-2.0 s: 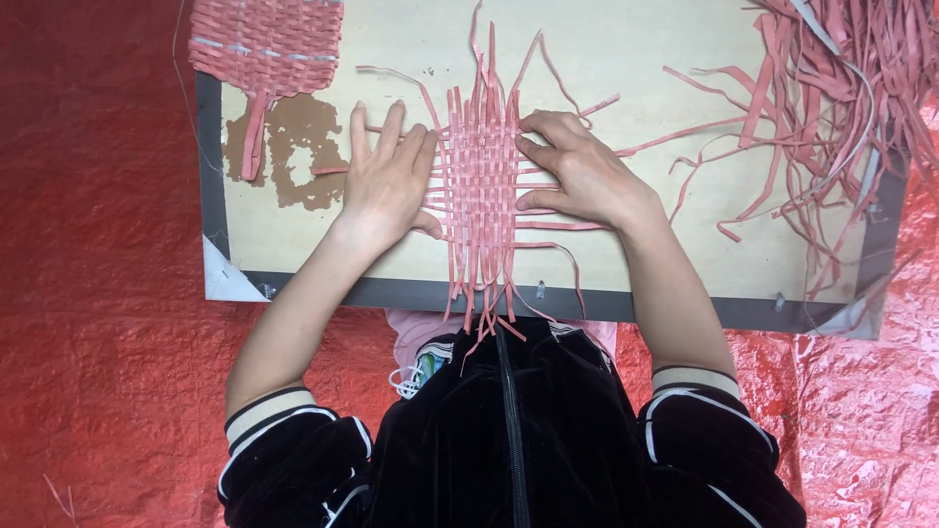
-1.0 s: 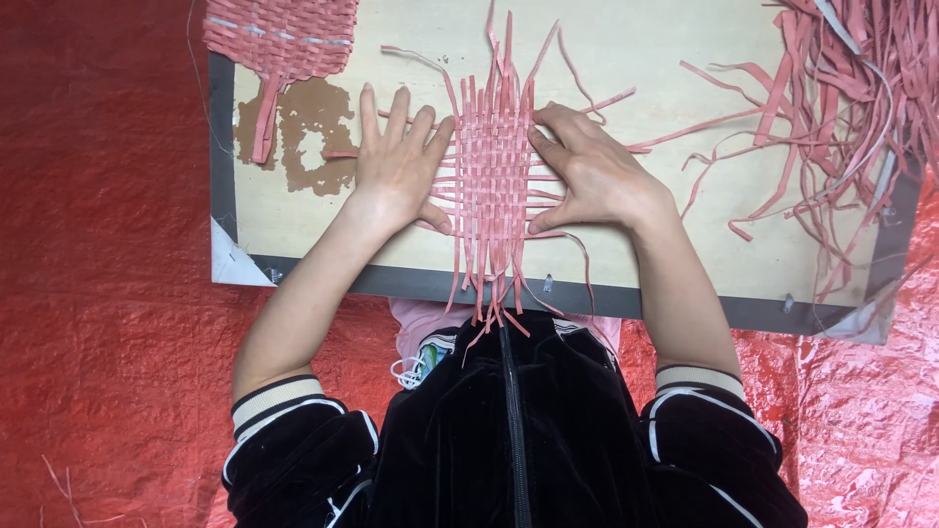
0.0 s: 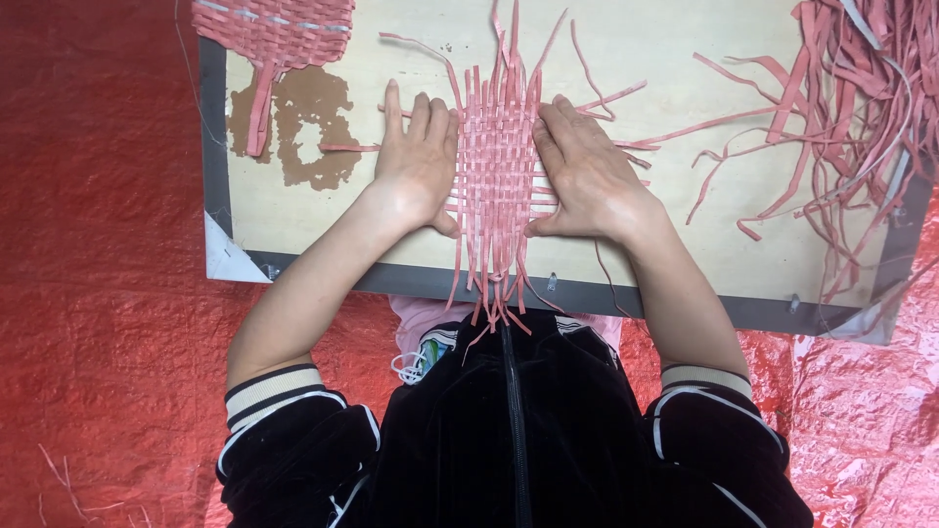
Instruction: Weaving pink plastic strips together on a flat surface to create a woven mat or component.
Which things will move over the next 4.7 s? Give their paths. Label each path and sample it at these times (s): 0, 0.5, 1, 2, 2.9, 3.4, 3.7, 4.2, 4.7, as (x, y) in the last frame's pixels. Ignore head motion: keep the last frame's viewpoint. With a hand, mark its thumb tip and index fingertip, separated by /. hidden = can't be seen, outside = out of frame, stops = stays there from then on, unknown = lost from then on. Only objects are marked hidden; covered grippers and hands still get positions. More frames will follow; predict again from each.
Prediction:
left hand: (454, 238)/(447, 110) (460, 224)/(446, 109) (456, 230)/(449, 111) (456, 229)/(449, 111) (461, 236)/(454, 116) (464, 240)/(458, 124) stops
right hand: (535, 226)/(541, 121) (532, 223)/(543, 124) (542, 224)/(545, 125) (504, 225)/(539, 129) (522, 224)/(539, 138) (544, 237)/(533, 139) (534, 242)/(528, 137) (546, 272)/(530, 148) (552, 243)/(546, 171)

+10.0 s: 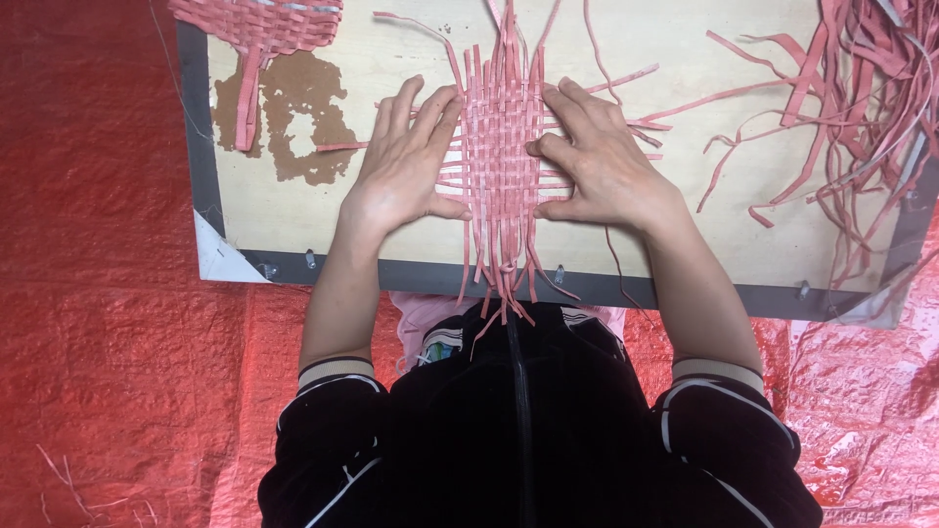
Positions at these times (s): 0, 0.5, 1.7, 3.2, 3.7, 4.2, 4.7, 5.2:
left hand: (463, 221)/(451, 101) (466, 215)/(451, 102) (524, 161)/(488, 100) (522, 171)/(489, 96) (521, 168)/(491, 96) (523, 164)/(482, 91) stops
right hand: (545, 214)/(537, 149) (547, 214)/(538, 146) (545, 209)/(540, 152) (529, 128)/(496, 74) (514, 101)/(492, 68) (526, 98)/(491, 74) (527, 102)/(505, 76) (520, 128)/(504, 68)

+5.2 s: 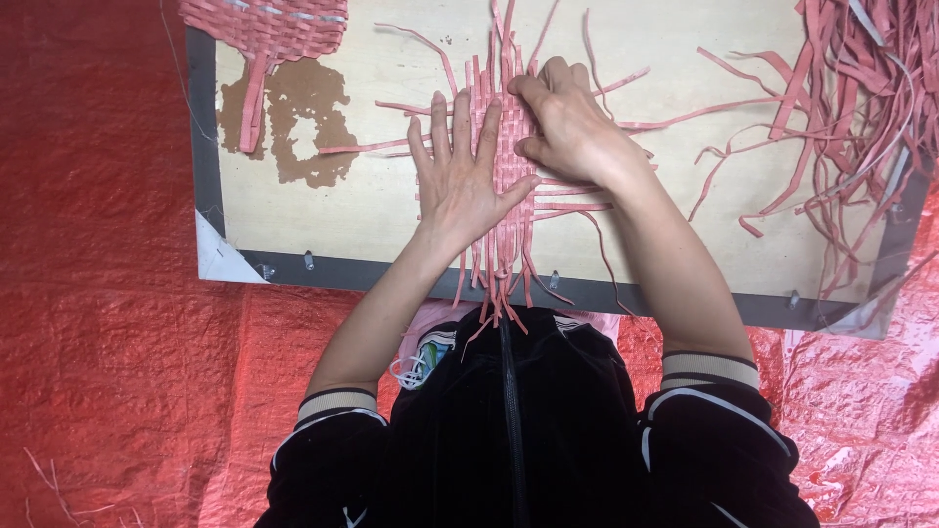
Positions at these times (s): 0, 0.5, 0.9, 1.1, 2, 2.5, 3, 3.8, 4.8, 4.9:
left hand: (533, 177)/(492, 102) (534, 178)/(489, 102) (532, 176)/(489, 101) (532, 178)/(492, 104) (522, 159)/(495, 103) (507, 158)/(494, 99) stops
right hand: (532, 140)/(519, 82) (533, 147)/(513, 87) (532, 146)/(514, 90) (532, 147)/(513, 93) (532, 148)/(514, 91) (533, 147)/(514, 97) (534, 150)/(515, 100) (546, 124)/(541, 94) (537, 151)/(532, 99) (537, 153)/(531, 98)

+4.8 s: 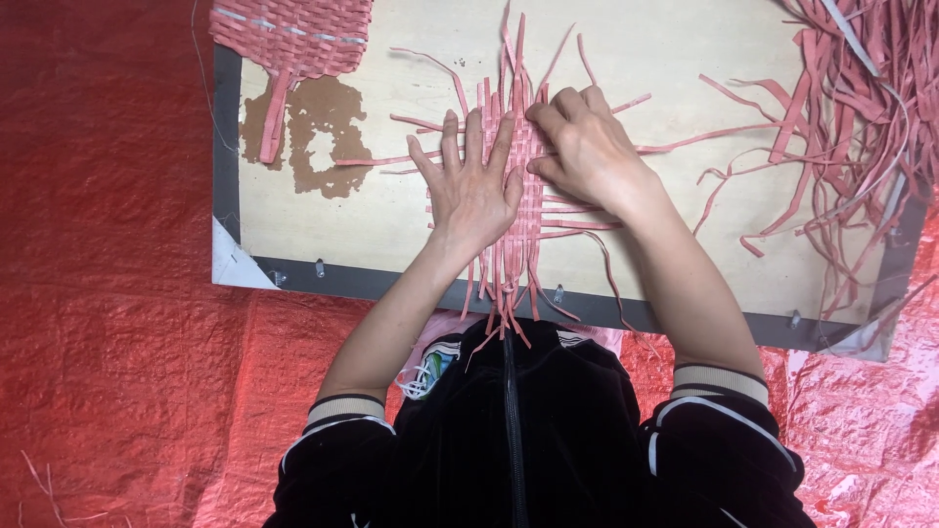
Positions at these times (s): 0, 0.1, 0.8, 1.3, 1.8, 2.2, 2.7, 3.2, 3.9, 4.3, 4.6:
left hand: (515, 172)/(504, 114) (517, 171)/(503, 115) (515, 170)/(502, 109) (515, 172)/(502, 113) (544, 183)/(504, 111) stops
right hand: (541, 160)/(537, 110) (542, 161)/(536, 109) (546, 158)/(535, 114) (536, 158)/(541, 121) (597, 247)/(600, 224) (609, 240)/(608, 233) (589, 223)/(587, 212) (578, 232)/(574, 219) (574, 226)/(576, 219) (580, 237)/(595, 230) (589, 242)/(599, 236)

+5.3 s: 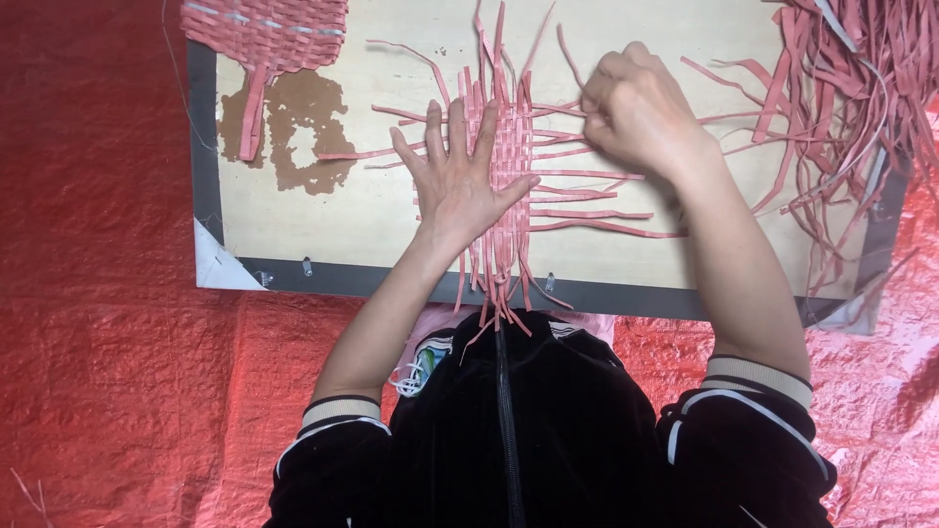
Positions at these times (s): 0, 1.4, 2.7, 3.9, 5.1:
partly woven pink mat with loose strip ends: (494, 166) (495, 165) (494, 169) (501, 168) (493, 130)
left hand: (534, 177)/(490, 103) (534, 177)/(486, 103) (532, 178)/(490, 108) (539, 176)/(499, 108) (456, 134)/(444, 101)
right hand: (601, 113)/(598, 110) (592, 116)/(610, 102) (611, 117)/(631, 103) (599, 247)/(597, 230) (563, 137)/(571, 136)

